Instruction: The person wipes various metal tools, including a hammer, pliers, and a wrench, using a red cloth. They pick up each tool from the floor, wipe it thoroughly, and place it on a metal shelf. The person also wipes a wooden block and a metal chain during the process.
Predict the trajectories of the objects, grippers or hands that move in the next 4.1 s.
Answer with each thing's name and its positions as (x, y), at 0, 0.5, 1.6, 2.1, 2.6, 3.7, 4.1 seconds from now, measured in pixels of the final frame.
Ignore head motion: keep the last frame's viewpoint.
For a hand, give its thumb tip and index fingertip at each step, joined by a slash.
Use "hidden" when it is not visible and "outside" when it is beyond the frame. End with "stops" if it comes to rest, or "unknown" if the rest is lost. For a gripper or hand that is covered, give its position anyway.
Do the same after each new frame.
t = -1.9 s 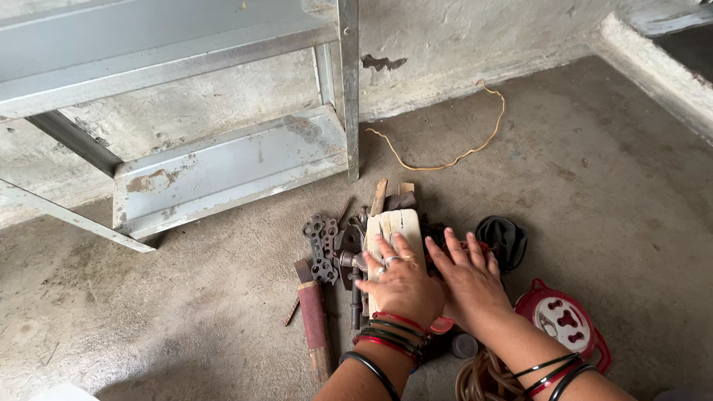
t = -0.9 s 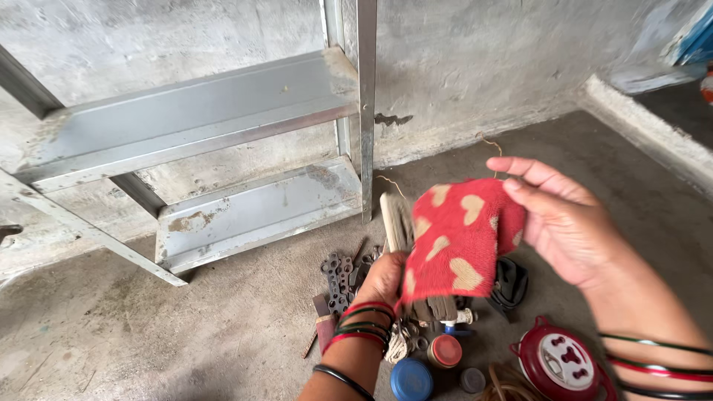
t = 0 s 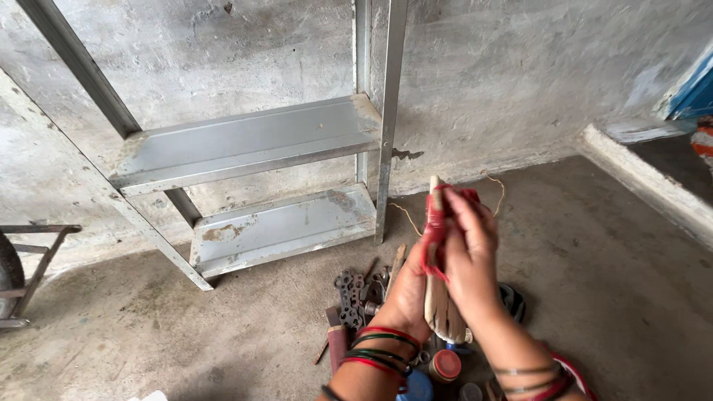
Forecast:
pale wooden block: (441, 267) (415, 232) (403, 214) (452, 293) (397, 248) outside hidden
red cloth with hearts: (439, 232) (430, 265) (420, 253) (460, 222) (458, 279) (331, 23) outside
left hand: (427, 224)/(468, 228) (409, 215)/(431, 224) (386, 209)/(422, 220) (430, 231)/(461, 236) (349, 200)/(383, 197) unknown
right hand: (449, 220)/(445, 194) (432, 244)/(432, 215) (424, 246)/(423, 223) (454, 217)/(447, 191) (459, 246)/(454, 225) outside unknown

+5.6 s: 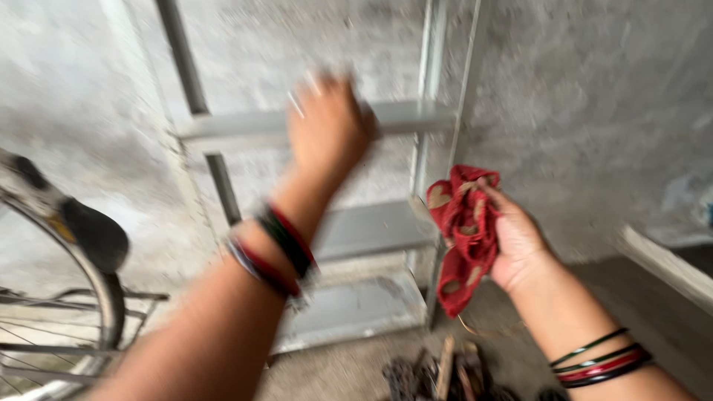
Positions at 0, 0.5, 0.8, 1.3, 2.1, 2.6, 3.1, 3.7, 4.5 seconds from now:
red cloth with hearts: (463, 234) (482, 374) (478, 386) (489, 379) (506, 378) (506, 307) (467, 331) (503, 317) (516, 306)
small sledgehammer with dark head: (469, 368) (469, 368) (469, 368) (469, 368) (451, 334) (487, 343) (486, 344) (485, 347) (511, 339)
left hand: (361, 111)/(343, 71) (465, 364)/(471, 351) (467, 374)/(468, 359) (446, 357)/(448, 355) (464, 341)/(461, 338) (499, 356)/(490, 348) (492, 375)/(487, 358) (492, 360)/(476, 348) (525, 359)/(501, 339)
right hand: (481, 182)/(460, 184) (489, 349)/(485, 347) (466, 390)/(475, 386) (480, 343)/(477, 359) (508, 369)/(498, 362) (514, 310)/(506, 293) (485, 344)/(477, 317) (527, 315)/(504, 321) (547, 310)/(518, 311)

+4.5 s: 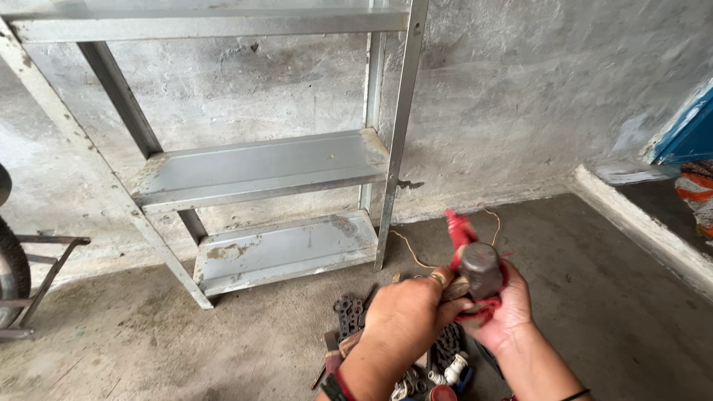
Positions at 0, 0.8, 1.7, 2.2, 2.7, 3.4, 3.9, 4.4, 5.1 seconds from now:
red cloth with hearts: (466, 251) (496, 229) (458, 340) (478, 268) (477, 241) (489, 256) (462, 278) (463, 334) (481, 286)
small sledgehammer with dark head: (459, 284) (451, 270) (434, 283) (406, 264) (474, 301) (466, 276) (455, 287) (429, 276) (451, 250)
left hand: (469, 308)/(445, 286) (471, 269)/(459, 281) (438, 294)/(412, 270) (389, 253)/(402, 286) (466, 278)/(462, 324) (452, 268)/(471, 313) (461, 265)/(438, 291) (436, 257)/(420, 279) (455, 285)/(438, 284)
right hand: (497, 254)/(467, 255) (483, 250)/(495, 242) (464, 276)/(437, 301) (501, 229)/(472, 235) (507, 238)/(476, 219) (507, 244)/(486, 247) (480, 251)/(460, 246) (469, 241)/(447, 258) (487, 241)/(469, 246)

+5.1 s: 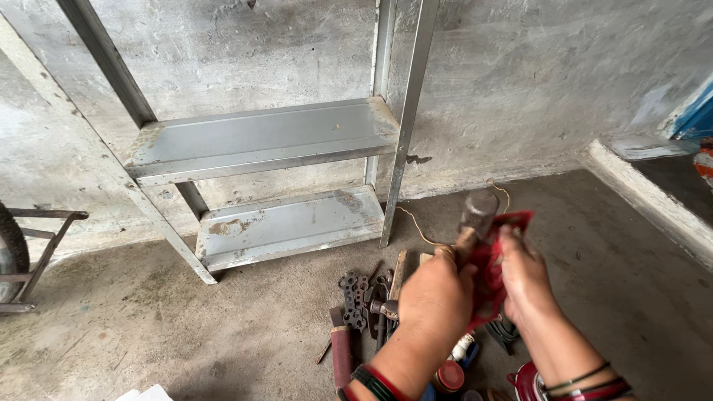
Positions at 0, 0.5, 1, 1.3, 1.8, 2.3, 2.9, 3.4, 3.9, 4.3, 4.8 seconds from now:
red cloth with hearts: (495, 273) (479, 253) (459, 290) (419, 298) (415, 232) (444, 120) (424, 43) outside outside outside outside
small sledgehammer with dark head: (468, 236) (495, 236) (444, 260) (404, 222) (385, 141) outside outside outside outside stops
left hand: (468, 272)/(449, 271) (490, 268)/(464, 254) (438, 222)/(429, 240) (380, 191)/(385, 205) (344, 106)/(360, 120) outside outside outside outside outside (360, 2)/outside
right hand: (503, 226)/(483, 231) (504, 233)/(469, 244) (449, 247)/(443, 270) (438, 278)/(417, 276) (426, 213)/(397, 194) (432, 35)/(423, 61) outside outside outside outside outside

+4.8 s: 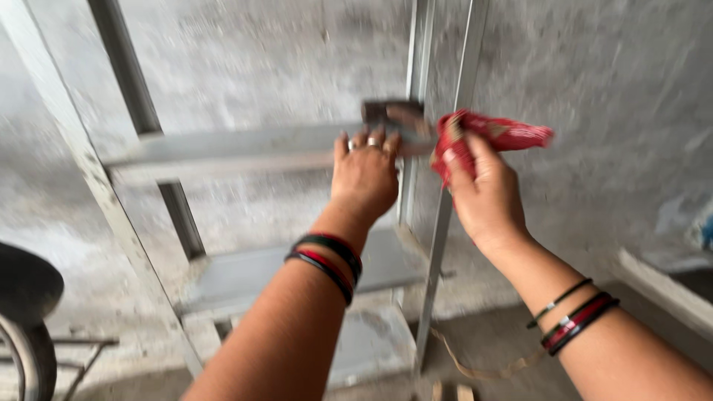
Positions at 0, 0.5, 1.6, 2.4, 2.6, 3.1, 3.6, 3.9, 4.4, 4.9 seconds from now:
red cloth with hearts: (479, 138) (461, 366) (483, 357) (480, 382) (493, 394) outside outside (512, 395) outside (557, 387)
claw hammer with pale wooden handle: hidden outside (446, 358) outside outside outside outside outside outside outside
left hand: (391, 166)/(397, 132) (434, 357)/(435, 344) (468, 399)/(423, 349) outside outside outside outside outside outside outside
right hand: (450, 154)/(449, 137) (446, 350)/(441, 331) (498, 351)/(482, 339) outside/(502, 355) outside/(505, 370) outside outside/(501, 397) outside/(533, 382) (538, 387)/outside (570, 358)/(547, 347)

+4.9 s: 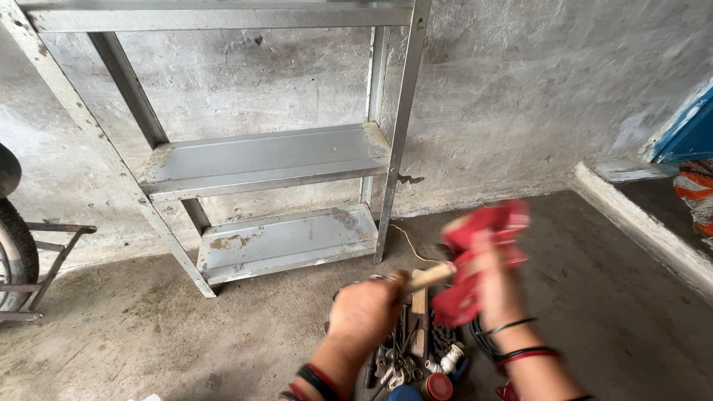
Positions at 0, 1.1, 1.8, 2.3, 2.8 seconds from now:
red cloth with hearts: (479, 256) (476, 273) (459, 265) (492, 237) (472, 279)
claw hammer with pale wooden handle: (426, 278) (429, 292) (432, 299) (430, 271) (430, 266)
left hand: (400, 295)/(404, 282) (405, 314)/(403, 304) (425, 330)/(415, 317) (420, 302)/(404, 291) (433, 288)/(414, 288)
right hand: (492, 232)/(477, 227) (462, 241)/(464, 243) (436, 266)/(444, 263) (471, 245)/(475, 243) (450, 271)/(460, 265)

